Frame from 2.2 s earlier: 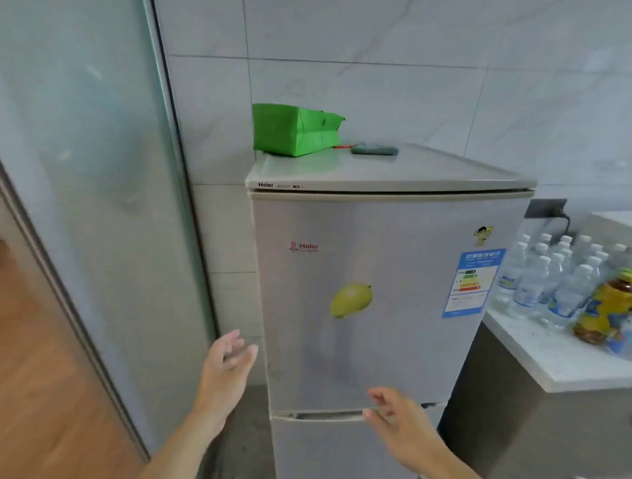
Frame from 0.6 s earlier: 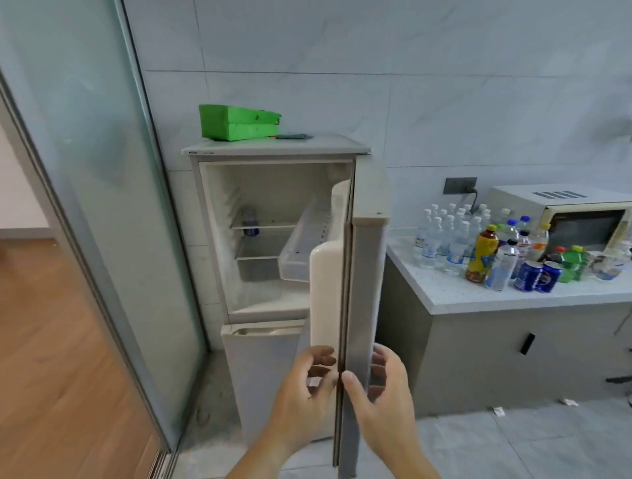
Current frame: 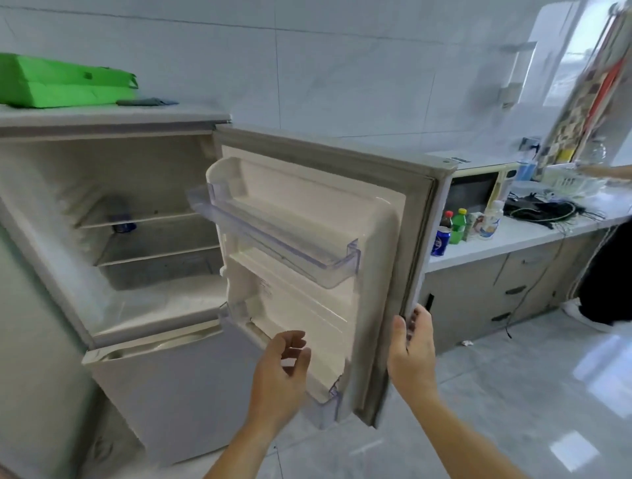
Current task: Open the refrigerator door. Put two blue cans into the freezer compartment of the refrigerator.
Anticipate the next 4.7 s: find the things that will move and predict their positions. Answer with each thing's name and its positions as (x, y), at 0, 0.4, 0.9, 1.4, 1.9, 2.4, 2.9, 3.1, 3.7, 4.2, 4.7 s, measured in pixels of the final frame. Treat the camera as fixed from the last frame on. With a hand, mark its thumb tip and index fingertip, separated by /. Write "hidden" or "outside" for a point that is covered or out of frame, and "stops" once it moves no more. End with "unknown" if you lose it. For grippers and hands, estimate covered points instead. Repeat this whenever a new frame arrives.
upper refrigerator door: (316, 272) (327, 236) (305, 218) (293, 248) stops
blue Pepsi can: (424, 242) (424, 242) (424, 242) (424, 242) (424, 242) (424, 240) (442, 253) (453, 278) (444, 463) outside (89, 397)
blue Pepsi can: (440, 241) (440, 241) (440, 241) (440, 241) (440, 241) (441, 238) (448, 244) (451, 263) (435, 387) (263, 393) (188, 339)
left hand: (306, 350)/(306, 338) (348, 308)/(350, 298) (385, 275)/(384, 268) (425, 265)/(429, 253) (449, 251)/(425, 240) (438, 242)/(421, 232) (456, 250)/(437, 243) (467, 273)/(444, 266) (458, 440)/(427, 448) (238, 467)/(198, 477) (106, 384)/(72, 382)
right hand: (396, 320)/(402, 307) (424, 244)/(418, 243) (404, 209)/(403, 215) (417, 215)/(414, 211) (456, 244)/(461, 239) (438, 243)/(438, 231) (444, 250)/(442, 237) (450, 270)/(442, 256) (437, 408)/(415, 371) (254, 414)/(246, 373) (170, 355)/(185, 319)

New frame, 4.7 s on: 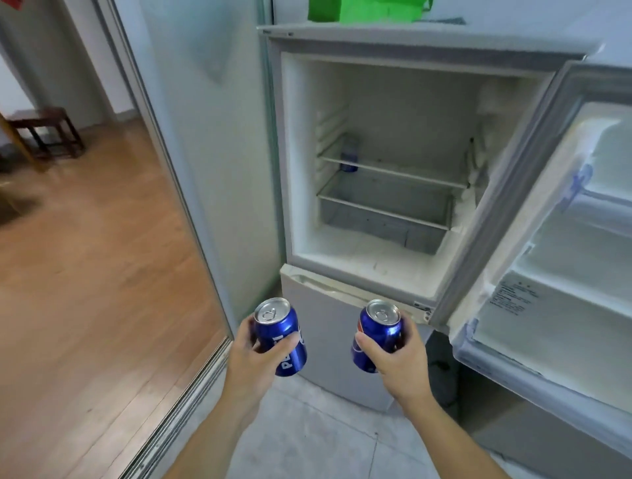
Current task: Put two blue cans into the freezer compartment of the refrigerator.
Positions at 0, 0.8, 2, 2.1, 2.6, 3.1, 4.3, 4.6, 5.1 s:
blue Pepsi can: (280, 337) (309, 201) (315, 178) (316, 175) (330, 168) (327, 164) (345, 184) hidden hidden
blue Pepsi can: (377, 336) (355, 190) (340, 159) (340, 159) (340, 159) hidden hidden hidden hidden
left hand: (298, 342)/(275, 313) (325, 217)/(310, 201) (331, 195)/(313, 186) (333, 193)/(315, 183) (340, 183)/(327, 171) (299, 210)/(300, 209) (363, 348)/(367, 344) outside/(390, 476) outside
right hand: (354, 341)/(381, 309) (342, 188)/(360, 182) (346, 170)/(345, 174) (344, 180)/(342, 179) (330, 198)/(336, 180) (321, 177)/(336, 171) (439, 418)/(440, 418) outside outside

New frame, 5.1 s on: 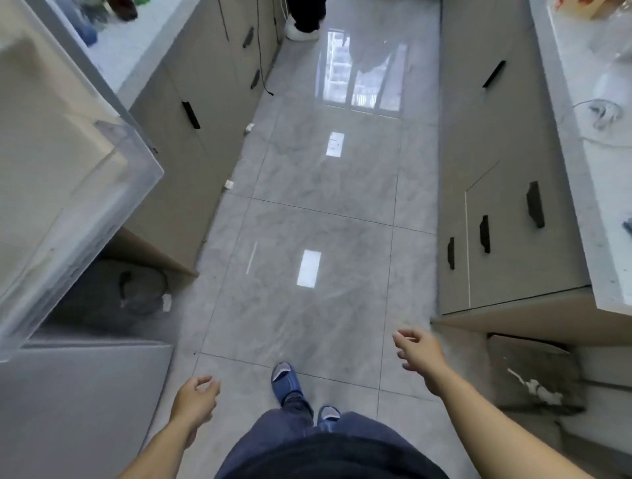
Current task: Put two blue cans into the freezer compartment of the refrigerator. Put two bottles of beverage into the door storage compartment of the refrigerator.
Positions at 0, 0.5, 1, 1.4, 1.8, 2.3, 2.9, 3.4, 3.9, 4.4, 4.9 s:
small cola bottle with red cap: (122, 8) (122, 8) (122, 8) (122, 8) (122, 8) (122, 8) outside (140, 17) (224, 131) (241, 209) outside
small green bottle with yellow cap: outside outside outside outside outside outside outside outside (196, 66) (185, 146) outside
left hand: (215, 383)/(212, 381) (269, 231)/(267, 234) (263, 203)/(266, 207) (238, 165)/(242, 169) (208, 99)/(209, 99) outside outside outside (211, 84)/(209, 114) (239, 161)/(216, 205) (1, 204)/outside
right hand: (394, 337)/(396, 339) (418, 310)/(421, 315) (368, 143)/(370, 147) (323, 95)/(327, 97) (304, 72)/(309, 71) outside outside outside (207, 58)/(181, 35) (211, 133)/(165, 110) (7, 186)/outside

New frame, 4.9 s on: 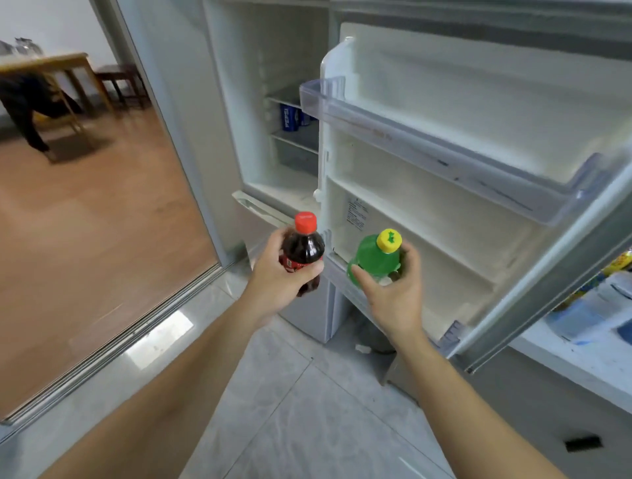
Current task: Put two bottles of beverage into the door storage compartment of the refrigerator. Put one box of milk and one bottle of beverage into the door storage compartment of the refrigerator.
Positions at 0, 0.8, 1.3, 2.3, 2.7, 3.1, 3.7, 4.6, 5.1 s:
small cola bottle with red cap: (302, 254) (332, 234) stops
small green bottle with yellow cap: (376, 258) (351, 249) stops
left hand: (323, 266)/(304, 228) (331, 248)/(332, 227) (313, 230)/(311, 211) (420, 477)/(427, 468) outside/(577, 477) outside outside outside outside
right hand: (353, 268)/(386, 241) (339, 251)/(361, 241) (343, 246)/(366, 238) outside outside outside outside outside outside

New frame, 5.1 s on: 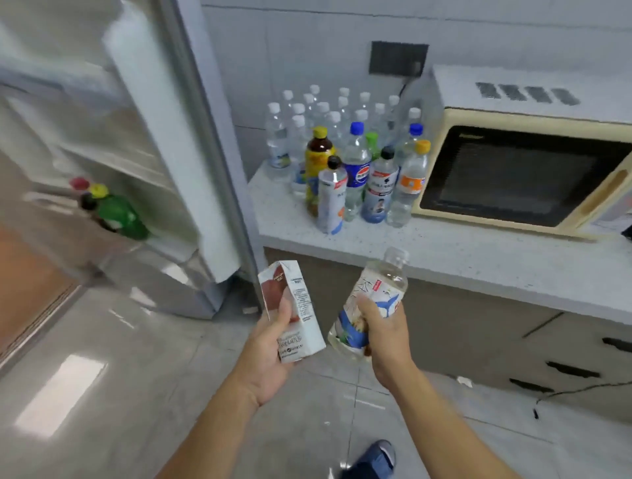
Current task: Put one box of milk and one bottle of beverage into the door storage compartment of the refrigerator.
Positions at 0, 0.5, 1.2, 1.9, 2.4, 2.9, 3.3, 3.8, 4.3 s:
white and red milk carton: (291, 310) (42, 385) (67, 200) (139, 223) (137, 226) (128, 221) stops
pale drink bottle with white cap: (369, 304) (156, 331) (127, 207) (162, 227) (166, 234) stops
left hand: (288, 304)/(307, 296) (27, 370)/(75, 361) (84, 206)/(65, 179) (131, 222)/(140, 211) (130, 217)/(148, 207) (123, 212)/(135, 192) (109, 227)/(109, 208) (172, 279)/(165, 279) (259, 312)/(261, 309)
right hand: (355, 300)/(365, 291) (144, 318)/(146, 315) (106, 227)/(122, 182) (143, 236)/(165, 208) (147, 236)/(173, 216) (144, 232)/(173, 205) (144, 236)/(152, 222) (225, 288)/(218, 287) (333, 337)/(327, 332)

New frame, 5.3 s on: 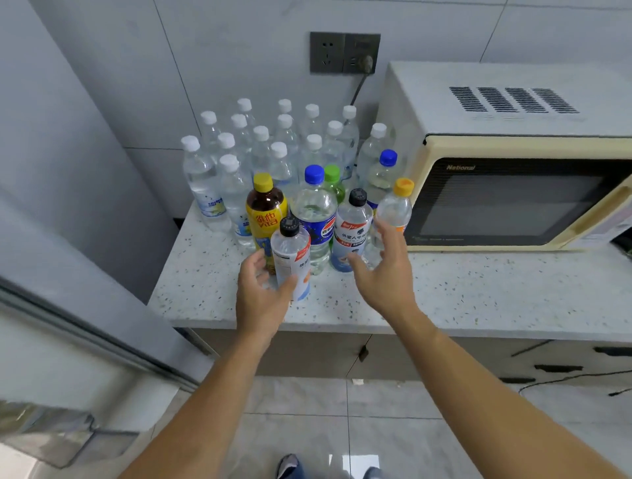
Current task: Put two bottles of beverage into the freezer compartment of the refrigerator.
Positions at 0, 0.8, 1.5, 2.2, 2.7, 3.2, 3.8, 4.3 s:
black-capped bottle with grapefruit label: (291, 259) (291, 258) (294, 265) (281, 385) outside outside outside outside
black-capped bottle with blue and white label: (351, 230) (354, 254) (356, 267) (362, 365) outside outside outside outside
left hand: (298, 272)/(267, 250) (314, 259)/(286, 234) (320, 281)/(290, 253) (278, 373)/(298, 375) outside outside outside outside
right hand: (348, 255)/(372, 222) (358, 229)/(361, 212) (332, 276)/(362, 244) (360, 356)/(345, 355) outside outside outside outside

